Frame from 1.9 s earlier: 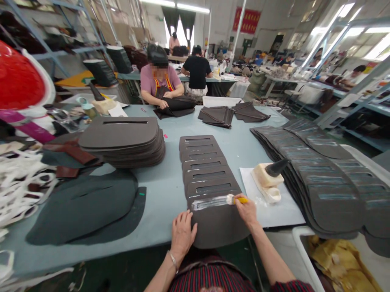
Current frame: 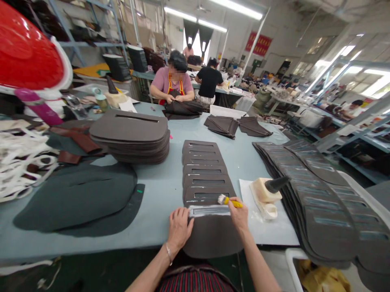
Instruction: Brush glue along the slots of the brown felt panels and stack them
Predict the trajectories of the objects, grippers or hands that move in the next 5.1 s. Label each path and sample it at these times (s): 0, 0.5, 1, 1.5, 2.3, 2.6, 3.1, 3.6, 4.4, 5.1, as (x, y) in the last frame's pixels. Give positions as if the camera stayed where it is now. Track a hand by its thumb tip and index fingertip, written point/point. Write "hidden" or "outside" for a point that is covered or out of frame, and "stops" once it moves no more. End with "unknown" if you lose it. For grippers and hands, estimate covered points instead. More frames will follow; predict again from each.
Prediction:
yellow-handled glue brush: (230, 202) (240, 195) (240, 195) (297, 221) (282, 221) (236, 201) (199, 178) (203, 176) (226, 178) (194, 185)
left hand: (191, 219)/(191, 212) (192, 212)/(193, 204) (192, 212)/(193, 205) (196, 212)/(194, 205) (196, 212)/(196, 204) (190, 207)/(191, 200) (188, 190)/(189, 184) (187, 190)/(189, 184) (186, 190)/(188, 185) (187, 199)/(191, 194)
right hand: (230, 202)/(229, 203) (236, 193)/(235, 194) (239, 195)/(237, 196) (300, 219)/(297, 220) (279, 217)/(278, 219) (236, 200)/(235, 202) (201, 177)/(201, 178) (207, 175)/(206, 176) (221, 175)/(221, 178) (198, 184)/(197, 185)

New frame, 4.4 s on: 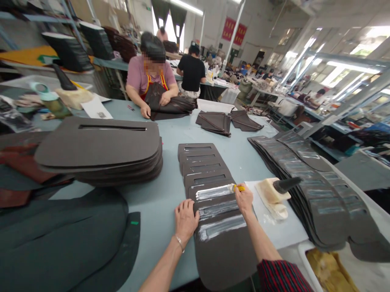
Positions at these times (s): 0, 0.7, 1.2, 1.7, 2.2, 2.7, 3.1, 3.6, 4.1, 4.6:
yellow-handled glue brush: (238, 188) (206, 205) (232, 195) (239, 205) (249, 215) (255, 217) (258, 215) (252, 208) (237, 206) (207, 193)
left hand: (195, 211)/(196, 203) (199, 222)/(201, 214) (200, 223)/(202, 215) (198, 224)/(201, 217) (201, 239)/(204, 229) (202, 240)/(204, 230) (202, 236)/(204, 229) (200, 227)/(203, 222) (199, 226)/(203, 222) (194, 205)/(197, 200)
right hand: (233, 186)/(232, 188) (212, 204)/(209, 204) (230, 196)/(228, 196) (241, 205)/(239, 205) (248, 215)/(246, 216) (249, 217)/(247, 219) (258, 215)/(255, 216) (250, 207)/(248, 208) (235, 206)/(234, 206) (213, 192)/(211, 192)

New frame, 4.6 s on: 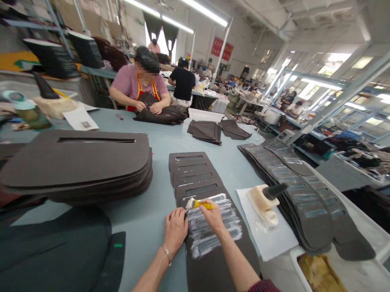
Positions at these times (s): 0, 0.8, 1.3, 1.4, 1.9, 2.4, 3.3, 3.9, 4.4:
yellow-handled glue brush: (200, 204) (225, 186) (213, 184) (215, 181) (199, 187) (222, 182) (225, 189) (210, 184) (218, 175)
left hand: (186, 218)/(189, 212) (183, 207)/(185, 205) (183, 206)/(185, 200) (183, 206)/(185, 199) (184, 205)/(185, 199) (185, 204)/(186, 199) (186, 205)/(187, 199) (184, 197)/(184, 194) (184, 191)/(184, 188)
right hand: (206, 204)/(204, 203) (226, 185)/(225, 186) (214, 183)/(213, 183) (213, 182)/(213, 181) (204, 186)/(202, 186) (225, 182)/(223, 182) (230, 189)/(227, 189) (211, 183)/(209, 184) (218, 175)/(217, 175)

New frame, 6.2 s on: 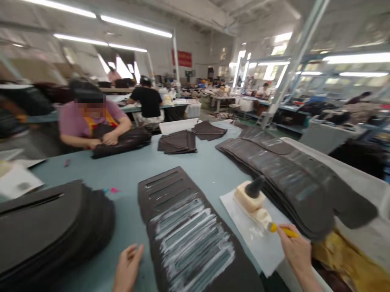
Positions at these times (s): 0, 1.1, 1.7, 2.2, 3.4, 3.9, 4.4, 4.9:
yellow-handled glue brush: (280, 230) (168, 192) (220, 223) (246, 262) (203, 213) (153, 211) (143, 207) (181, 186)
right hand: (278, 227)/(279, 229) (169, 193)/(169, 193) (214, 231)/(213, 223) (236, 273)/(233, 260) (199, 212)/(203, 213) (156, 208)/(158, 208) (148, 203)/(149, 204) (179, 184)/(182, 186)

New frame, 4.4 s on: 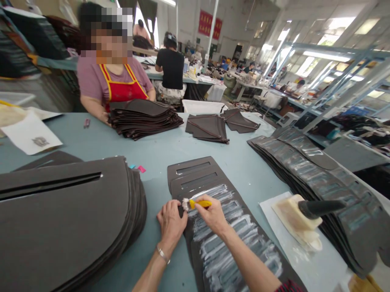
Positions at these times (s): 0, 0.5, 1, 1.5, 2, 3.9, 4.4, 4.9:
yellow-handled glue brush: (196, 204) (233, 186) (192, 191) (204, 186) (210, 174) (388, 282) (363, 268) (308, 240)
left hand: (183, 210)/(182, 205) (182, 210)/(182, 206) (182, 206)/(184, 200) (182, 207)/(185, 201) (177, 196)/(179, 192) unknown
right hand: (204, 201)/(202, 201) (232, 184)/(232, 185) (199, 187)/(197, 188) (212, 182)/(209, 182) (208, 175)/(207, 176) (389, 275)/(381, 279) (365, 268)/(357, 265) (311, 240)/(306, 239)

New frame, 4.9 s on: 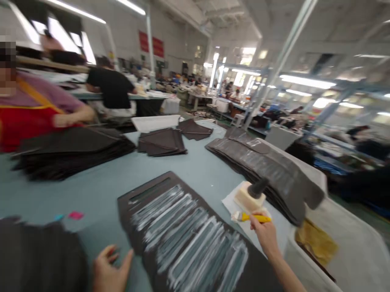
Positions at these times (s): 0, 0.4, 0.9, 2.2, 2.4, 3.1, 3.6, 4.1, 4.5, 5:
yellow-handled glue brush: (250, 217) (170, 192) (138, 190) (161, 170) (155, 169) (159, 175) (132, 193) (167, 176) (171, 175) (144, 181)
left hand: (125, 244)/(114, 243) (121, 228)/(118, 224) (116, 215)/(120, 209) (117, 207)/(119, 202) (119, 206)/(119, 202) (113, 213)/(114, 209) (125, 223)/(128, 217) (127, 222)/(128, 217) (124, 221)/(126, 217) (119, 214)/(124, 211)
right hand: (251, 216)/(250, 216) (171, 191)/(173, 190) (142, 186)/(142, 186) (161, 169)/(162, 169) (153, 171)/(153, 171) (154, 175)/(157, 176) (133, 194)/(131, 196) (165, 177)/(164, 178) (170, 175)/(170, 176) (139, 185)/(138, 185)

